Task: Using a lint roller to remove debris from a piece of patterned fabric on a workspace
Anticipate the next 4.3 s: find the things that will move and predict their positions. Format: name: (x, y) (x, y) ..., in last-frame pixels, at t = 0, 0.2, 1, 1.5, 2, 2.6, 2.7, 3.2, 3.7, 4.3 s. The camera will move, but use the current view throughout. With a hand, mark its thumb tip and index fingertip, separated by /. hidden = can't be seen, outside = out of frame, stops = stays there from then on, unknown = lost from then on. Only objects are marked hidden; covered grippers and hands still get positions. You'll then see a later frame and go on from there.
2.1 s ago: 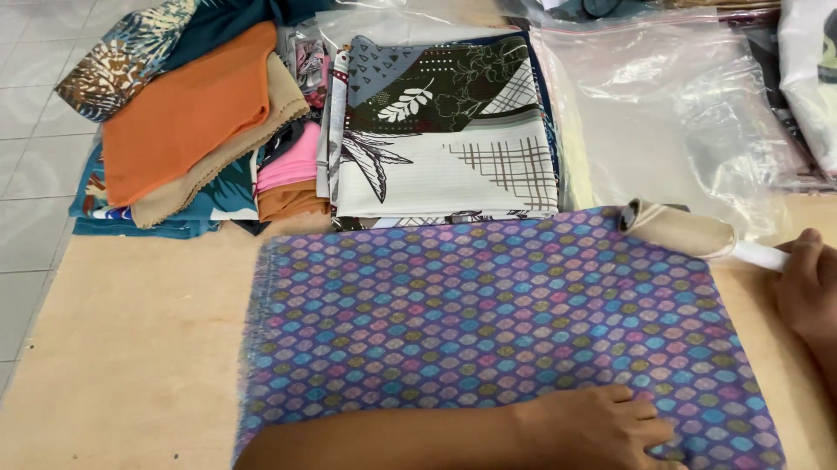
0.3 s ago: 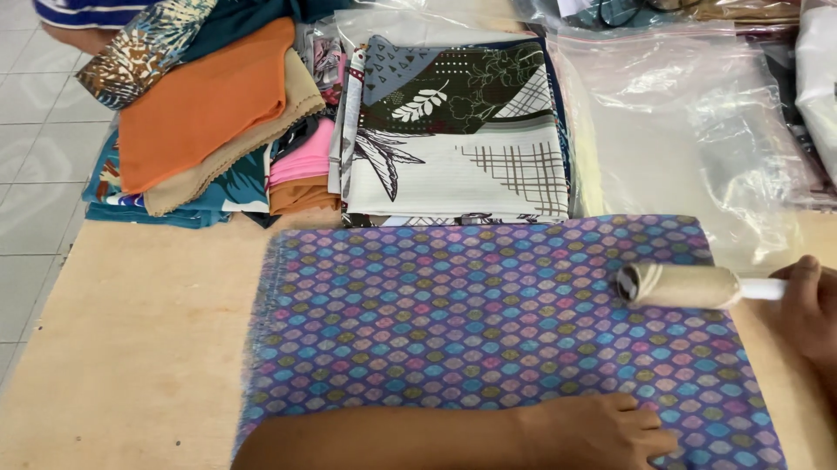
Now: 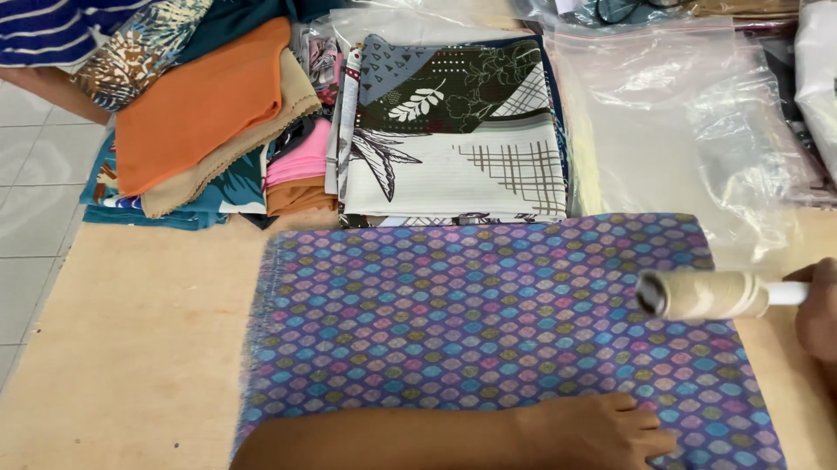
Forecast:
lint roller with white handle: (719, 295) (704, 246) (707, 249) (694, 304) (691, 284) (695, 261) (708, 246) (708, 318) (707, 242) (694, 252)
left hand: outside/(629, 469) outside outside outside outside outside outside outside outside outside
right hand: (825, 260)/(781, 279) (816, 243)/(782, 283) (823, 248)/(785, 290) (791, 258)/(767, 287) (785, 263)/(775, 309) (811, 252)/(771, 288) (814, 250)/(780, 283) (822, 266)/(782, 291) (828, 262)/(794, 284) (814, 258)/(794, 289)

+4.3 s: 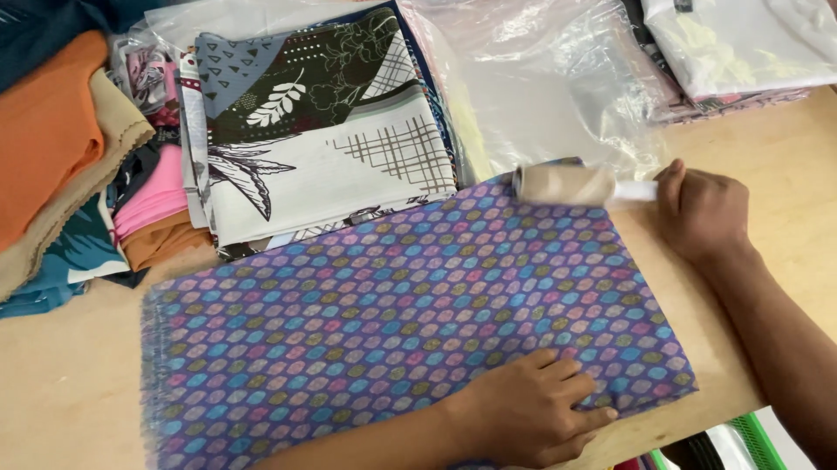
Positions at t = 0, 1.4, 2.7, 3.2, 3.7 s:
lint roller with white handle: (583, 187) (599, 199) (619, 176) (593, 172) (604, 199)
left hand: (593, 442)/(614, 413) (582, 417)/(614, 412) (582, 401)/(577, 391) (579, 408)/(564, 402) (582, 413)/(608, 406)
right hand: (678, 168)/(670, 199) (688, 161)/(670, 200) (704, 153)/(678, 186) (680, 157)/(682, 168) (681, 166)/(656, 194)

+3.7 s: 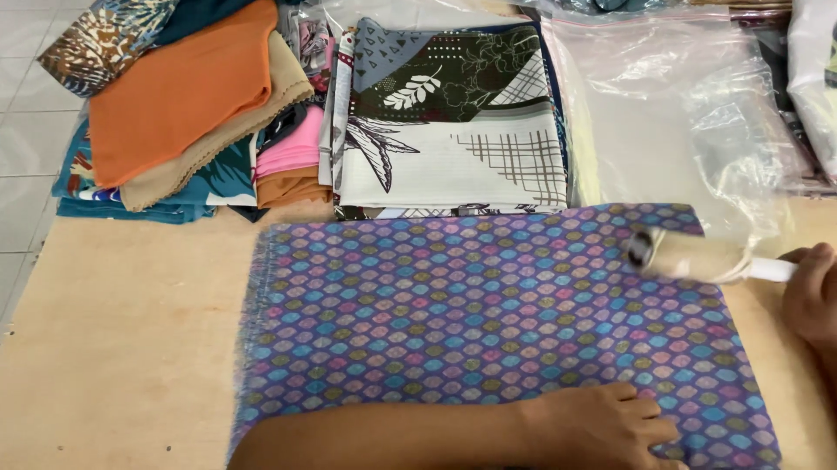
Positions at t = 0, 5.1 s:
left hand: (652, 466)/(681, 469) (655, 244)/(670, 222)

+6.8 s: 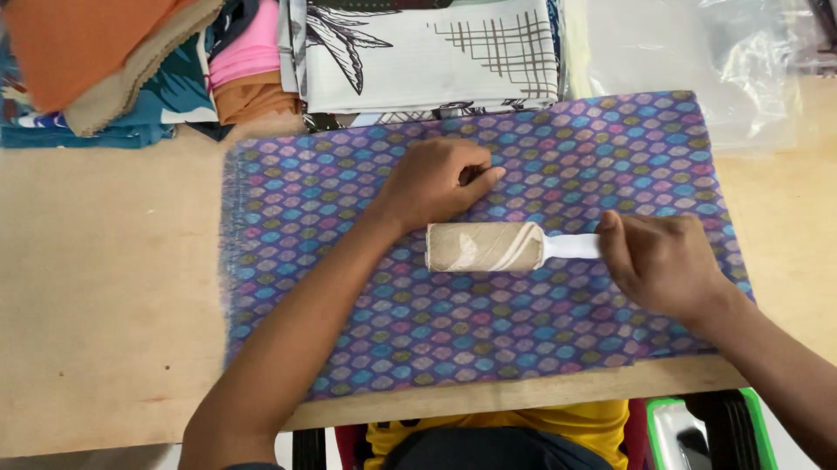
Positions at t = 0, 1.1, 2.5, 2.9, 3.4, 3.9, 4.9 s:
lint roller with white handle: (506, 247) (478, 343) (479, 322) (481, 356) (477, 309) (495, 387) (508, 390)
right hand: (604, 230)/(612, 245) (566, 309)/(570, 307) (569, 291)/(581, 300) (571, 308)/(572, 311) (579, 278)/(573, 284) (578, 326)/(566, 317) (577, 333)/(567, 325)

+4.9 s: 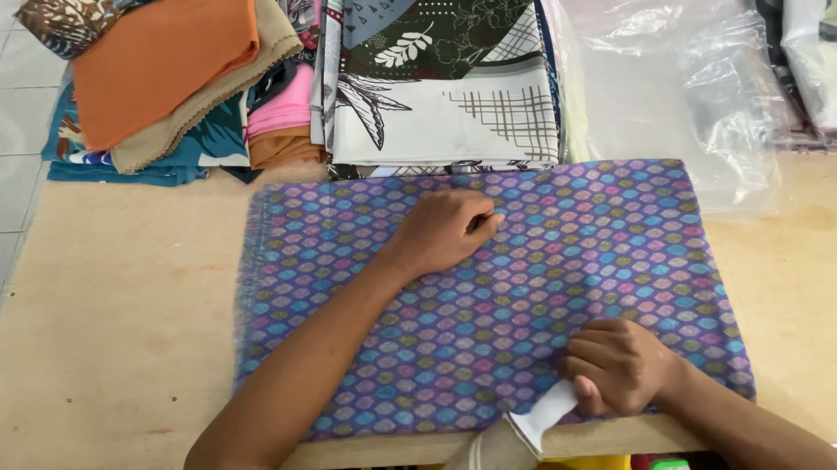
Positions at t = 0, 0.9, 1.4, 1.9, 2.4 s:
lint roller with white handle: (510, 440) (472, 367) (504, 422) (512, 174) (365, 168)
left hand: (497, 218)/(473, 231) (498, 219)/(472, 230) (500, 211)/(477, 227) (422, 142)/(424, 152) (451, 227)/(455, 212)
right hand: (578, 386)/(568, 376) (558, 342)/(562, 344) (584, 351)/(580, 361) (620, 167)/(605, 195) (467, 206)/(455, 244)

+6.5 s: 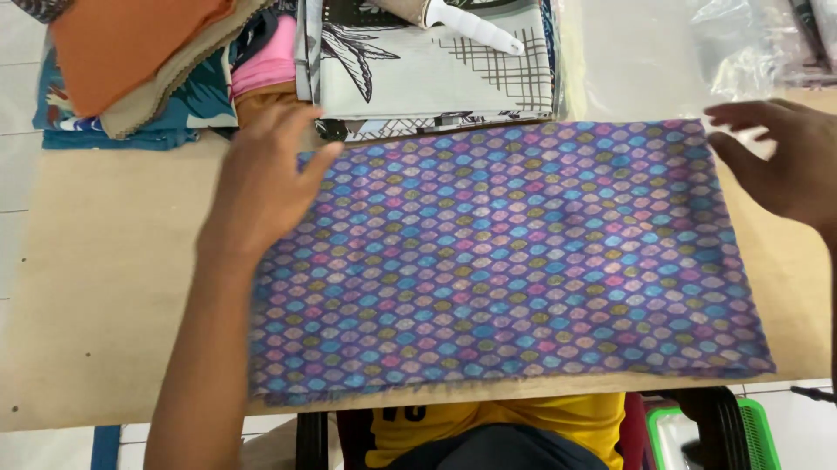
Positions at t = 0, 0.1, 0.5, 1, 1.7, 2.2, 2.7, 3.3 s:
lint roller with white handle: (438, 13) (438, 13) (438, 13) (485, 101) (549, 218) (610, 192) (701, 152) (571, 226)
left hand: (334, 151)/(320, 119) (365, 142)/(362, 122) (368, 154)/(372, 123) (410, 182)/(418, 143) (417, 184)/(416, 138) stops
right hand: (714, 138)/(709, 116) (670, 133)/(661, 117) (627, 64)/(631, 52) unknown

